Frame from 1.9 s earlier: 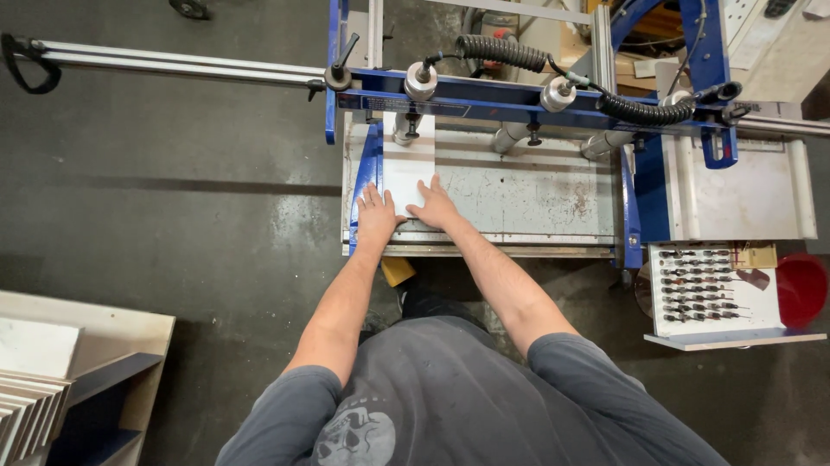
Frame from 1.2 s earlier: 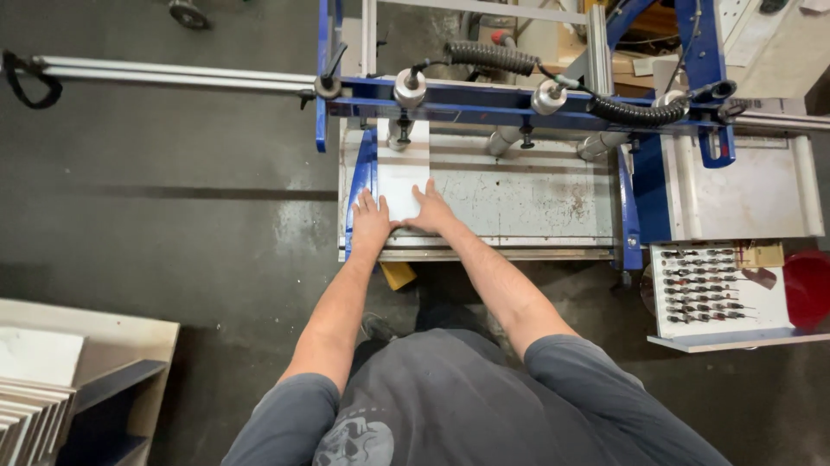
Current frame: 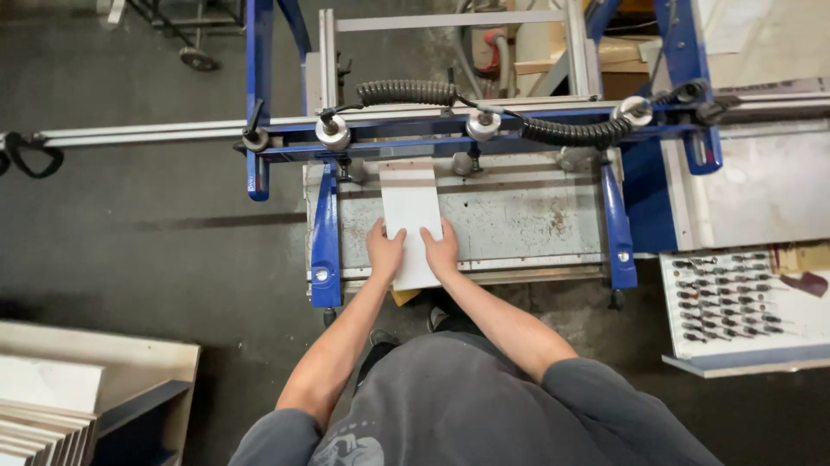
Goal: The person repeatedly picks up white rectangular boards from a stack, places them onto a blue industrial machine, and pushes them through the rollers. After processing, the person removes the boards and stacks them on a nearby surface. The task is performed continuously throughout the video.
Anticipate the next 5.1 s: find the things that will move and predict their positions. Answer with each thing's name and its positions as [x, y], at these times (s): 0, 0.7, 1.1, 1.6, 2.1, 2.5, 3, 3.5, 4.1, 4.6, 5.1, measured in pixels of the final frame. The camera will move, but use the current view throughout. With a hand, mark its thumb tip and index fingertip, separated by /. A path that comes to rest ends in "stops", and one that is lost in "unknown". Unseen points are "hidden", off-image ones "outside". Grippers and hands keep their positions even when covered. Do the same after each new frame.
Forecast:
white rectangular board: [411, 223] [400, 280] [378, 255] [367, 224] [360, 206] [359, 198] stops
left hand: [404, 232]/[380, 221] [375, 282]/[386, 276] [356, 301]/[359, 303] [355, 277]/[360, 278] [360, 263]/[357, 258] [360, 251]/[329, 216] [361, 251]/[334, 213] stops
right hand: [416, 228]/[436, 217] [433, 297]/[426, 286] [396, 278]/[399, 265] [380, 254]/[395, 238] [368, 230]/[383, 212] [364, 246]/[378, 214] [377, 251]/[377, 212] stops

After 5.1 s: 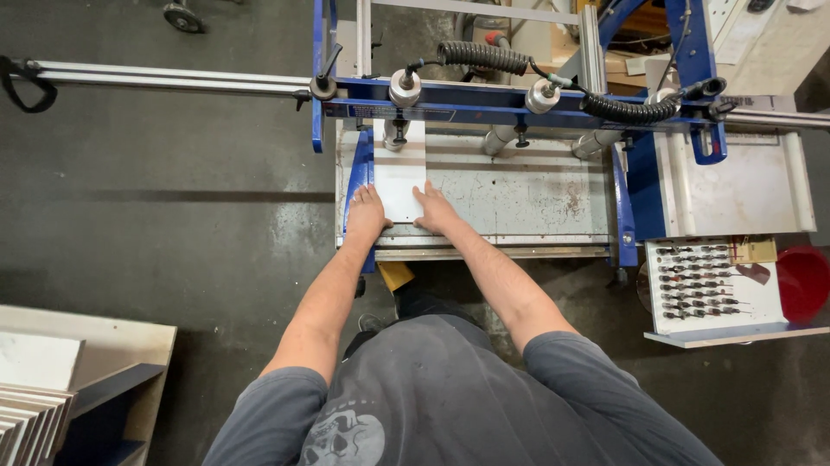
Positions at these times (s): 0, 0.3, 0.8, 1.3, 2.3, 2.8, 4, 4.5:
white rectangular board: [399, 168] [400, 168] [402, 169] [406, 169] [458, 224] [284, 335] outside outside
left hand: [392, 225]/[369, 185] [392, 225]/[370, 185] [394, 225]/[372, 186] [402, 226]/[373, 187] [477, 245]/[444, 230] [292, 360]/[284, 359] outside outside
right hand: [414, 226]/[414, 188] [414, 226]/[415, 188] [415, 225]/[416, 188] [415, 227]/[421, 185] [476, 243]/[475, 233] [321, 328]/[311, 313] outside outside

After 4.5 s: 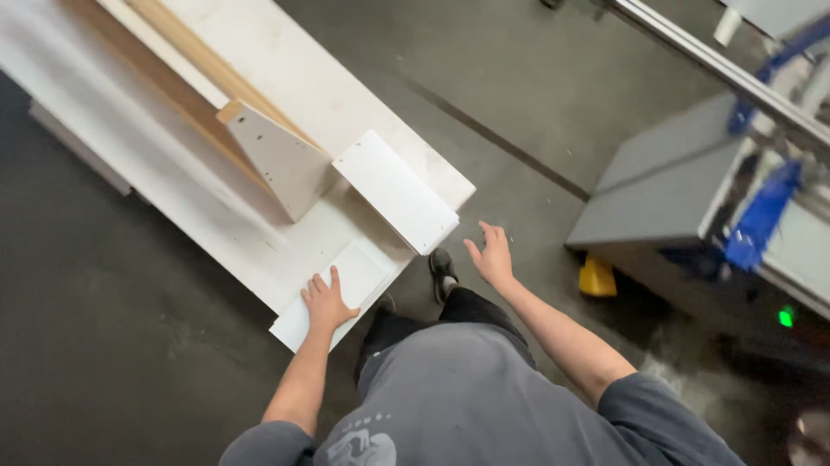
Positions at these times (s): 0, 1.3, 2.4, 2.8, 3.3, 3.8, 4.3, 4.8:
white rectangular board: [327, 299] [747, 357] [776, 230] [797, 216] [800, 207] [795, 204] [797, 204] [802, 204]
left hand: [362, 311]/[332, 268] [762, 390]/[729, 380] [756, 263]/[740, 266] [793, 252]/[773, 251] [782, 245]/[795, 209] [774, 243]/[786, 217] stops
right hand: [467, 241]/[482, 225] [787, 396]/[775, 389] outside outside [813, 256]/[826, 232] [805, 254]/[818, 229] [810, 255]/[824, 229] [822, 255]/outside

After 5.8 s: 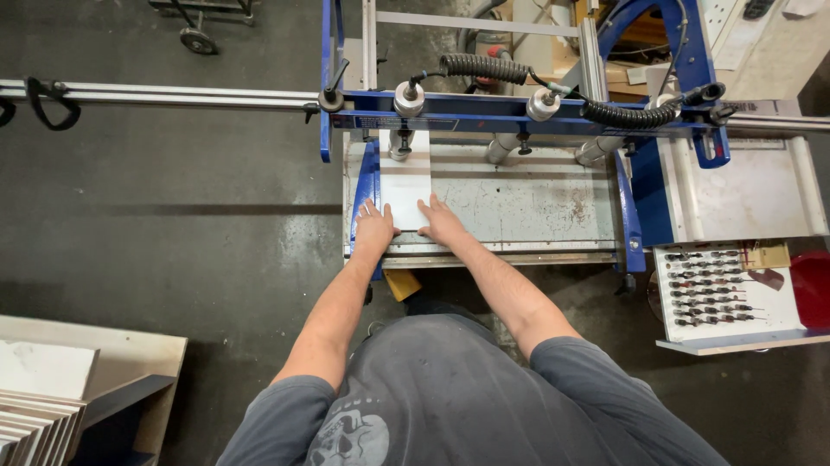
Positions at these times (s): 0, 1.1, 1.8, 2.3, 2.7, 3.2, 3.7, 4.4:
white rectangular board: [405, 176] [407, 180] [434, 189] [468, 229] [456, 265] [434, 236] [408, 209] [402, 187]
left hand: [398, 232]/[386, 204] [401, 234]/[386, 208] [432, 213]/[411, 204] [476, 235]/[442, 222] [445, 270]/[460, 266] [414, 273]/[420, 279] [395, 262]/[388, 265] [397, 246]/[384, 217]
right hand: [418, 233]/[418, 201] [422, 234]/[424, 202] [443, 211]/[458, 193] [479, 243]/[479, 247] [529, 248]/[486, 261] [457, 262]/[456, 252] [423, 249]/[433, 235] [418, 240]/[419, 211]

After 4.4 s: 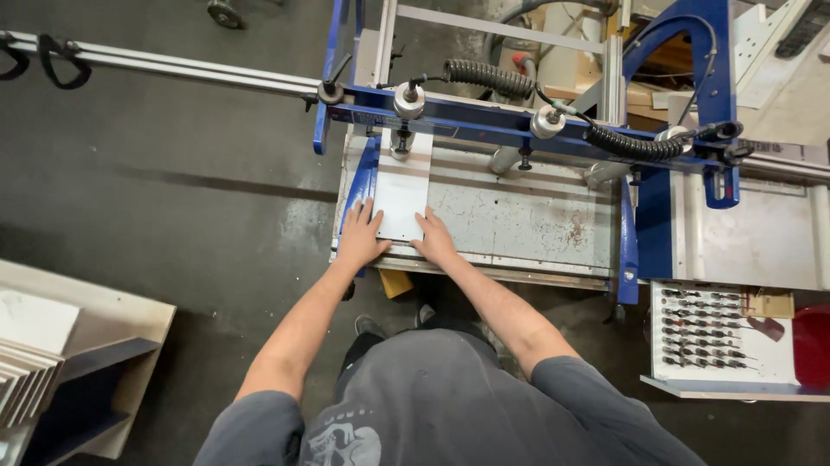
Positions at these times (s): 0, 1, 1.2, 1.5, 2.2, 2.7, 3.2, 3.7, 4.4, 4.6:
white rectangular board: [403, 185] [405, 175] [406, 174] [405, 174] [405, 174] [405, 174] [406, 173] [407, 175] [429, 180] [434, 183]
left hand: [390, 244]/[381, 213] [390, 227]/[382, 197] [389, 227]/[382, 198] [390, 228]/[382, 198] [390, 228]/[382, 198] [391, 228]/[382, 198] [391, 228]/[383, 198] [393, 228]/[385, 198] [423, 211]/[395, 202] [440, 215]/[419, 209]
right hand: [412, 241]/[417, 212] [413, 230]/[417, 201] [413, 231]/[417, 201] [413, 231]/[416, 201] [412, 232]/[416, 201] [412, 231]/[416, 201] [412, 230]/[416, 201] [414, 232]/[418, 202] [434, 230]/[452, 197] [443, 216]/[460, 196]

